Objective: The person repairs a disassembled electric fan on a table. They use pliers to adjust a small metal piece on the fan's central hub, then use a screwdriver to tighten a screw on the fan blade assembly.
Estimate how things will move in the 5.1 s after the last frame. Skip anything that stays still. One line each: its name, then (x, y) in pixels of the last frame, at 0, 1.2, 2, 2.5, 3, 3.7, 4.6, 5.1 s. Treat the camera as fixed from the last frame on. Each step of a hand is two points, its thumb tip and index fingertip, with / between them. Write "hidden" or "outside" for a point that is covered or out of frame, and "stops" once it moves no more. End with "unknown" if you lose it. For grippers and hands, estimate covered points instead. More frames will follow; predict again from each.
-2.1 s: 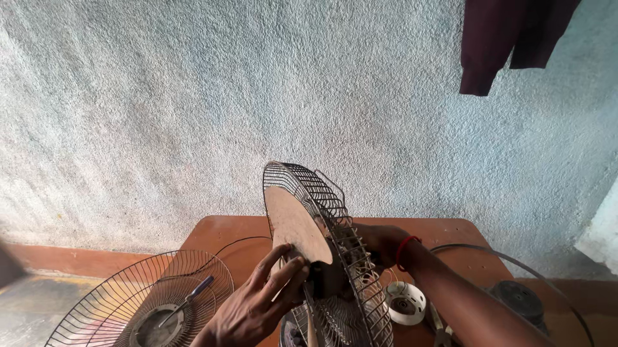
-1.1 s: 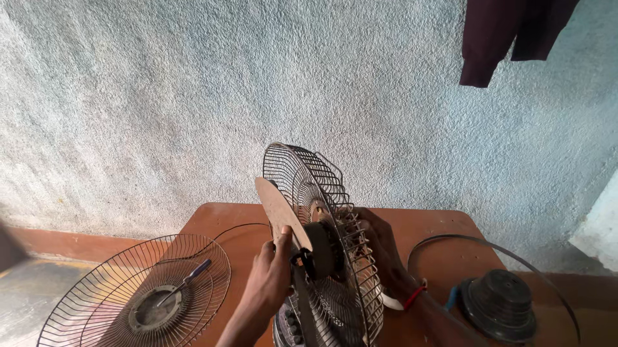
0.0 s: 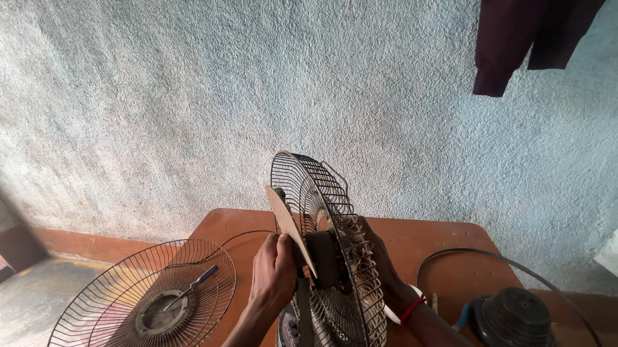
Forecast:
purple-handled screwdriver: (194, 285) (194, 285) (194, 285) (194, 285) (194, 285) (201, 283) (270, 303) (315, 317)
left hand: (288, 239)/(287, 243) (293, 242)/(290, 237) (290, 254)/(288, 249) (259, 298)/(255, 288) (200, 282)/(192, 278) (198, 290)/(201, 292) (287, 290)/(297, 276) (282, 287)/(284, 240)
right hand: (364, 227)/(342, 231) (362, 243)/(354, 218) (455, 313)/(458, 313) (405, 310)/(404, 308) (412, 303)/(418, 300) (394, 288)/(396, 288) (327, 325)/(336, 289) outside/(354, 311)

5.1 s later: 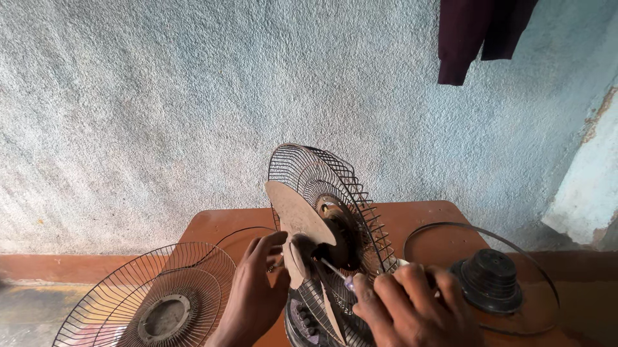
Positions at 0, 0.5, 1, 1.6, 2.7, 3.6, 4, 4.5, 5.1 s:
purple-handled screwdriver: (348, 280) (337, 290) (354, 281) (354, 272) (342, 264) (343, 264) (335, 257) (332, 262) (339, 278)
left hand: (289, 275)/(285, 231) (321, 281)/(290, 230) (324, 283)/(294, 236) (325, 275)/(291, 230) (321, 277)/(289, 234) stops
right hand: (359, 315)/(364, 282) (347, 325)/(356, 290) (368, 319)/(370, 280) (368, 300)/(374, 276) (351, 292)/(352, 270) (348, 294)/(350, 269) (333, 286)/(340, 278) (327, 267)/(342, 273) (330, 266)/(356, 291)

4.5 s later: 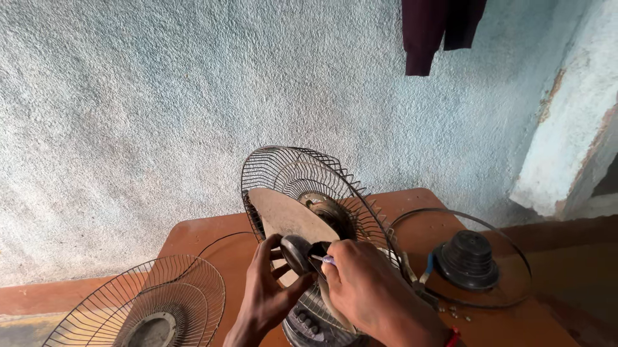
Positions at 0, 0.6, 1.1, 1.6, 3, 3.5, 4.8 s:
purple-handled screwdriver: (327, 259) (331, 260) (326, 259) hidden hidden hidden (320, 273)
right hand: (320, 263)/(335, 267) (323, 262)/(350, 284) (320, 264)/(339, 272) (331, 268)/(334, 273) (339, 251)/(354, 260) (341, 264)/(343, 257) (325, 289)/(333, 268)

